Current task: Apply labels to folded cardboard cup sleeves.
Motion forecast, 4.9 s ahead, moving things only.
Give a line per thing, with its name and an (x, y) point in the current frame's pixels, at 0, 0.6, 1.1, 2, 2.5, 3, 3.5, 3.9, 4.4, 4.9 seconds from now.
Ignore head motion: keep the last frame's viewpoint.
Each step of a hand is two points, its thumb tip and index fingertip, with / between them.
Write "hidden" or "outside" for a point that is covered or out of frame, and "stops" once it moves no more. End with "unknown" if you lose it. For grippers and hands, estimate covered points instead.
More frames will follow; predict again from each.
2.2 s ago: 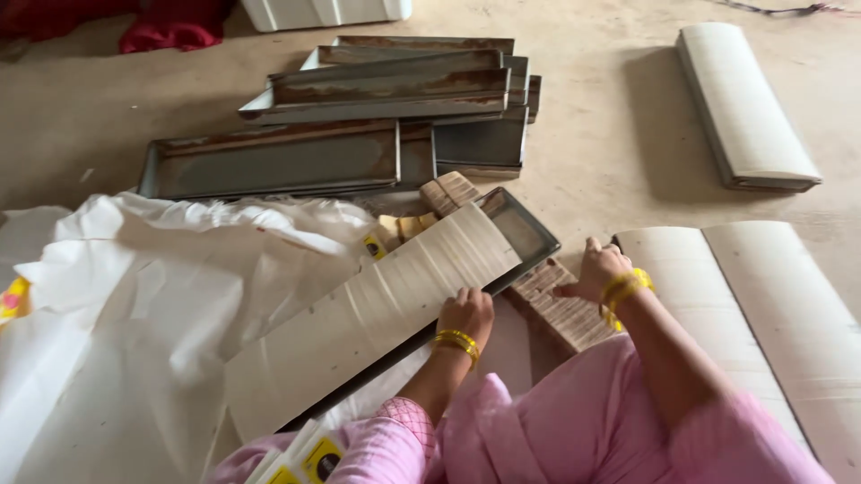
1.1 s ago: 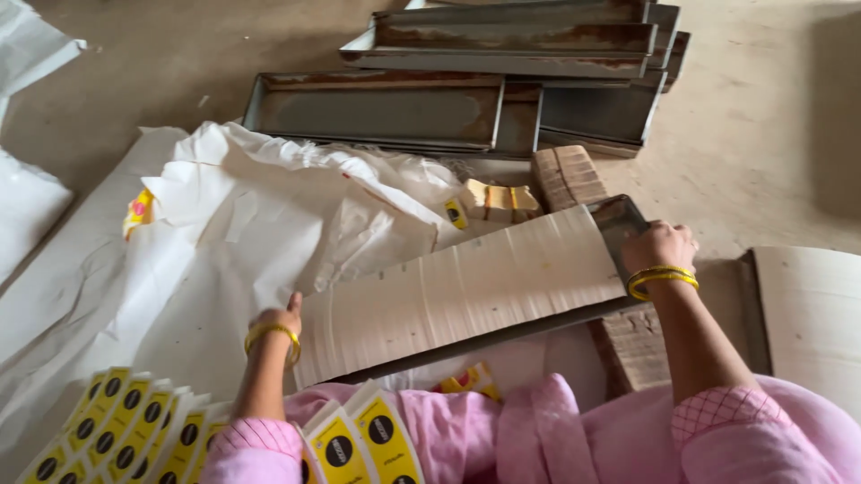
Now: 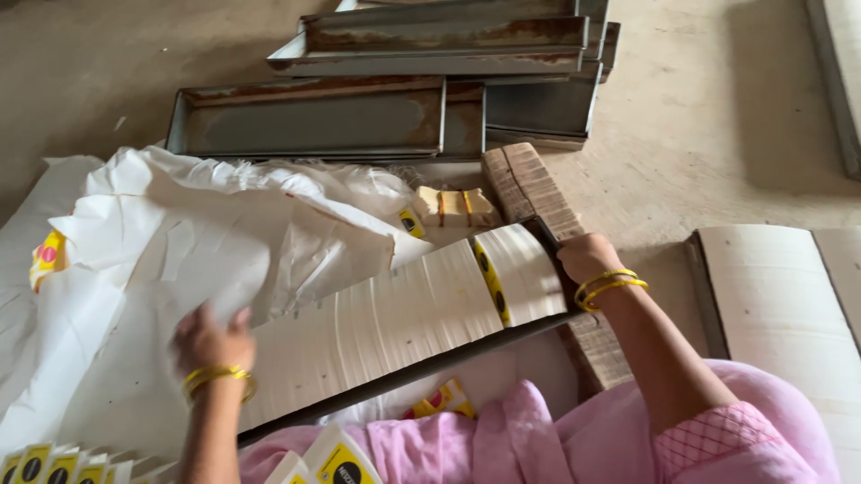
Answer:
metal tray filled with cup sleeves: (397, 323) (389, 332) (386, 335) (385, 335) (380, 339) (383, 340) (384, 344) (377, 343) (383, 341) (380, 336)
left hand: (247, 312)/(223, 305) (564, 283)/(570, 276) (543, 245)/(541, 248) (533, 240)/(532, 236) (529, 256)/(525, 243) (517, 248)/(522, 224) (527, 240)/(523, 245) (526, 242)/(511, 238) (531, 261)/(510, 242) (525, 266)/(514, 266)
right hand: (568, 255)/(568, 259) (565, 253)/(557, 256) (564, 247)/(566, 251) (574, 231)/(586, 223) (572, 230)/(585, 218) (561, 247)/(571, 229) (568, 317)/(550, 214) (563, 296)/(564, 206) (558, 303)/(561, 206) (548, 272)/(567, 230)

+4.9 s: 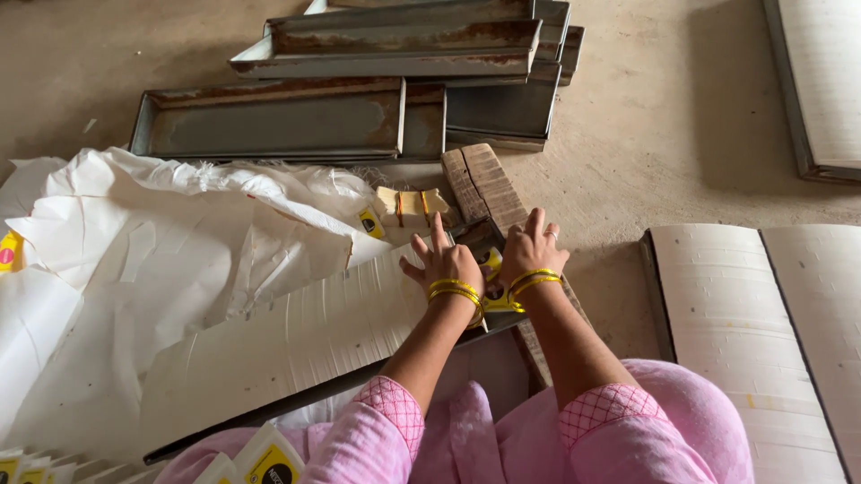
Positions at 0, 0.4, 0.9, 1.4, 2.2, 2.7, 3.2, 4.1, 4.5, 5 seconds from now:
metal tray filled with cup sleeves: (330, 336) (332, 336) (333, 333) (334, 335) (340, 335) (343, 333) (347, 336) (352, 352) (351, 363) (341, 354)
left hand: (474, 265)/(464, 266) (491, 274)/(474, 266) (483, 276)/(475, 271) (480, 277)/(471, 268) (468, 260)/(460, 237) (500, 313)/(469, 260) (501, 323)/(472, 259) (494, 328)/(491, 319) (506, 296)/(494, 278) (498, 346)/(502, 344)
right hand: (497, 272)/(515, 231) (488, 278)/(514, 241) (503, 259)/(521, 244) (494, 262)/(509, 250) (471, 261)/(482, 270) (482, 255)/(465, 248) (485, 272)/(460, 238) (464, 268)/(459, 240) (465, 280)/(460, 239) (461, 275)/(459, 250)

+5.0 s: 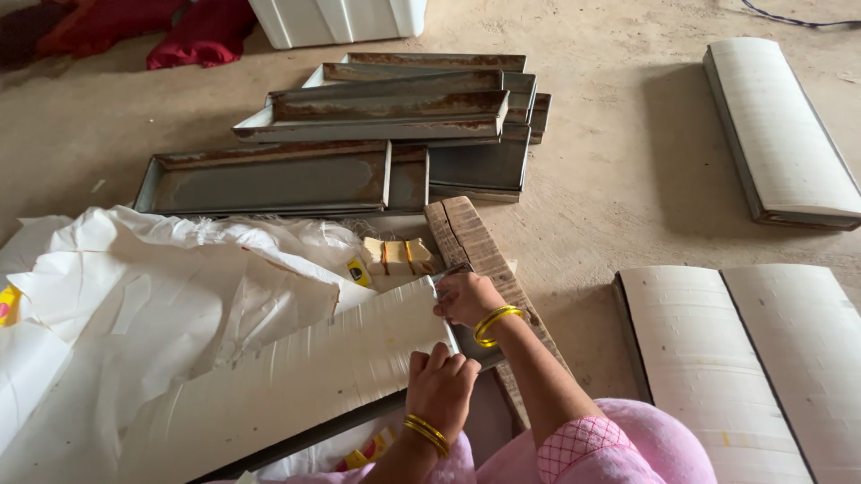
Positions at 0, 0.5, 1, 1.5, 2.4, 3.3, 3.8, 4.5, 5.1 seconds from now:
metal tray filled with cup sleeves: (316, 382) (318, 373) (338, 365) stops
bundle of yellow cup sleeves: outside outside outside outside outside (314, 473) (306, 444) (320, 469) (335, 461)
left hand: (471, 376)/(475, 373) (406, 387)/(418, 369) outside outside outside outside (304, 430)/(313, 417) (297, 438)/(296, 417) (325, 440)/(309, 431)
right hand: (436, 311)/(435, 288) (461, 278)/(465, 271) (416, 335)/(402, 327) outside outside (333, 435)/(324, 427) (331, 431)/(331, 415) (353, 401)/(339, 411) (348, 422)/(362, 417)

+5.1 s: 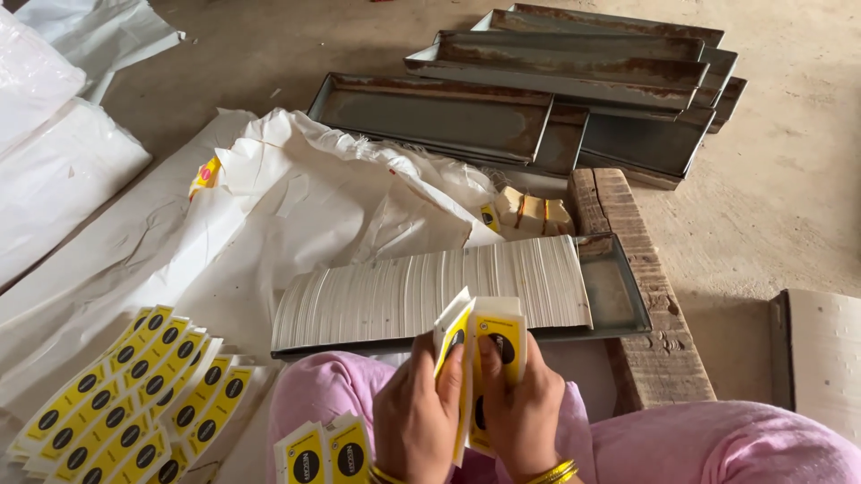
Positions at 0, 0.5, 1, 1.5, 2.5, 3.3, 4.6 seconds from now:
bundle of yellow cup sleeves: (476, 370) (468, 366) (478, 379) (449, 371) outside (859, 483) outside
left hand: (458, 352)/(442, 340) (458, 339)/(445, 329) (456, 342)/(461, 326) (400, 345)/(408, 345) (781, 453)/(837, 426) outside/(831, 343) (773, 423)/(820, 416)
right hand: (485, 343)/(494, 344) (491, 335)/(478, 332) (514, 328)/(486, 331) (502, 331)/(493, 347) outside outside/(849, 476) outside

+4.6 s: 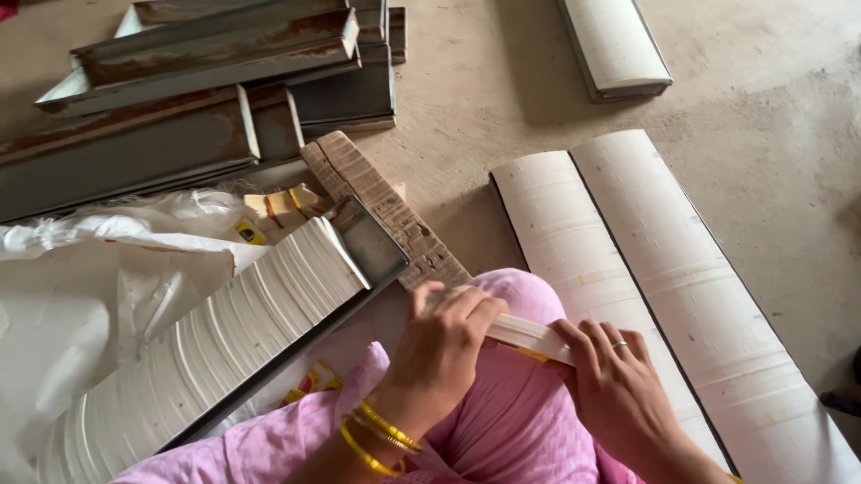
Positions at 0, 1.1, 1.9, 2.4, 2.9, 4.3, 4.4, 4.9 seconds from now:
metal tray filled with cup sleeves: (222, 350) (218, 344) (230, 340) (234, 346) (245, 331) (136, 424) stops
bundle of yellow cup sleeves: (527, 336) (355, 241) hidden hidden hidden hidden hidden hidden
left hand: (476, 313)/(500, 289) (329, 273)/(315, 260) (389, 279)/(333, 224) (396, 284)/(345, 220) (278, 292)/(242, 240) outside outside outside
right hand: (554, 366)/(560, 321) (353, 240)/(368, 237) (362, 219)/(361, 218) (374, 242)/(352, 225) (353, 241)/(351, 237) outside outside outside

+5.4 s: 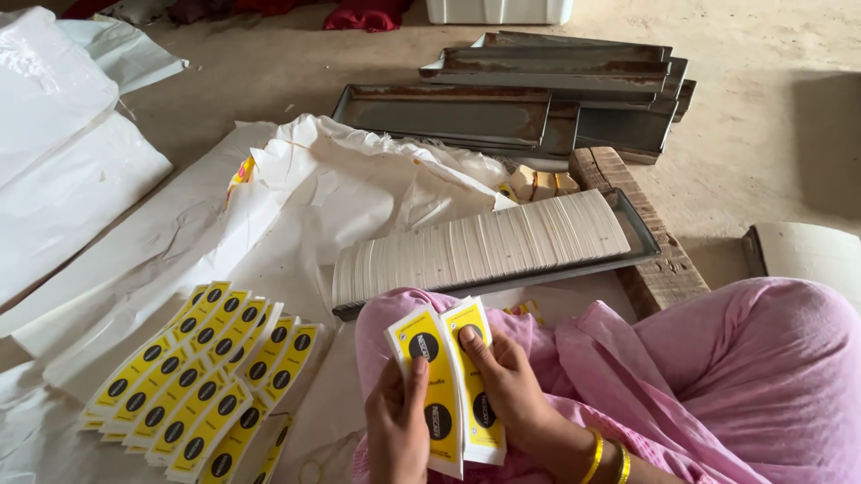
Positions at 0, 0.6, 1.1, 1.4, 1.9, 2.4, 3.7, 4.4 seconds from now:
bundle of yellow cup sleeves: (448, 383) (434, 355) (369, 332) (365, 354) (358, 344) (387, 329) (371, 342) (616, 210)
left hand: (415, 362)/(433, 353) (346, 350)/(353, 337) (390, 340)/(326, 285) (355, 367)/(351, 336) (348, 367)/(307, 344) (400, 361)/(347, 317) (343, 359)/(346, 320) (527, 241)/(533, 202)
right hand: (467, 333)/(448, 334) (501, 300)/(488, 317) (405, 351)/(398, 301) (387, 354)/(371, 326) (387, 346)/(372, 322) (428, 277)/(386, 294) (396, 350)/(385, 319) (623, 216)/(633, 214)

